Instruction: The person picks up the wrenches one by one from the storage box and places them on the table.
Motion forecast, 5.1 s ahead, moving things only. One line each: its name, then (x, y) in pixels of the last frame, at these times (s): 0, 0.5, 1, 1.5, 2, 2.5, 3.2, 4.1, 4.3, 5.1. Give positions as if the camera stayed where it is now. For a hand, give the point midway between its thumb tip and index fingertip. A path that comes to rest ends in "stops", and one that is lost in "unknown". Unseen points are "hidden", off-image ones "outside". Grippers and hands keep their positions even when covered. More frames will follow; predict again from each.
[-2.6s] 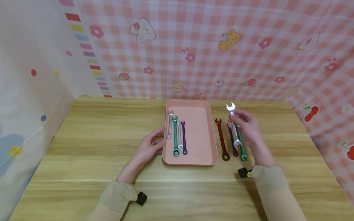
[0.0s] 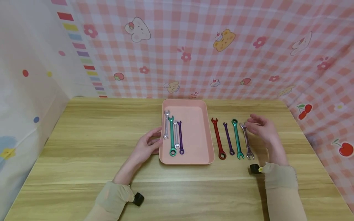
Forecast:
small silver open-ended wrench: (166, 125) (166, 125) (166, 125) (166, 125) (166, 125) (167, 125) (167, 127) (165, 130) stops
right hand: (243, 119) (227, 112) (195, 107) (175, 108) (167, 110) (166, 110) (170, 112) (166, 114) (163, 115) (163, 114)

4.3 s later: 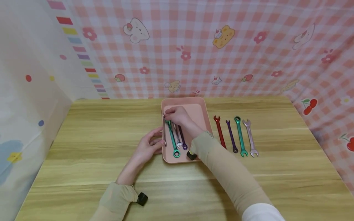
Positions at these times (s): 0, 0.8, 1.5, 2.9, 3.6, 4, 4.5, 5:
small silver open-ended wrench: (164, 130) (166, 130) (169, 128) (231, 121) (263, 134) (262, 138) stops
right hand: (165, 115) (165, 114) (165, 113) (223, 106) (253, 119) (250, 124) (252, 123) (250, 117)

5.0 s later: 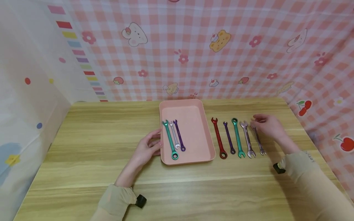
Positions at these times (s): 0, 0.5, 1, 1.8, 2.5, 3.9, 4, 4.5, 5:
green ratchet wrench: (170, 139) (170, 139) (170, 139) (170, 139) (170, 141) (173, 144) (174, 144) (176, 143) (176, 138)
right hand: (247, 119) (216, 108) (186, 107) (167, 118) (165, 122) (165, 125) (165, 125) (164, 124) (166, 121)

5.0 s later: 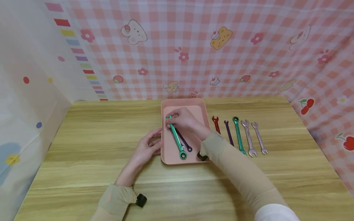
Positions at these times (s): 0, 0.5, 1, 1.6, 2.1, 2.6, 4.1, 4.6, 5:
green ratchet wrench: (176, 138) (190, 124) (231, 122) (267, 136) (271, 139) (269, 139) stops
right hand: (166, 120) (184, 105) (223, 102) (257, 117) (262, 119) (257, 119) (255, 116) (228, 106) (195, 107)

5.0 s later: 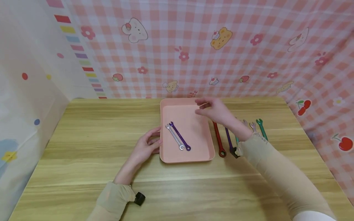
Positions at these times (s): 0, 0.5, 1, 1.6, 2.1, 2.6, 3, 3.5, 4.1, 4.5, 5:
purple ratchet wrench: (180, 136) (180, 136) (180, 136) (180, 136) (182, 135) (183, 135) (184, 134) (185, 128) (190, 122) (220, 118) (259, 125)
right hand: (194, 106) (172, 114) (169, 120) (169, 121) (171, 121) (170, 123) (169, 123) (171, 116) (182, 105) (210, 100) (248, 108)

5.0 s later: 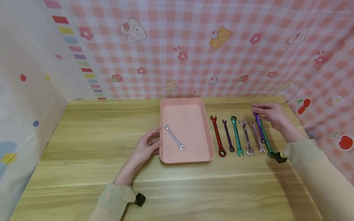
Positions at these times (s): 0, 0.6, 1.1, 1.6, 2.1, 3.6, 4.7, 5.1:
purple ratchet wrench: (259, 125) (275, 132) (274, 138) stops
right hand: (247, 108) (262, 116) (261, 121) (259, 122) (259, 121) (186, 100) (165, 123) (165, 120)

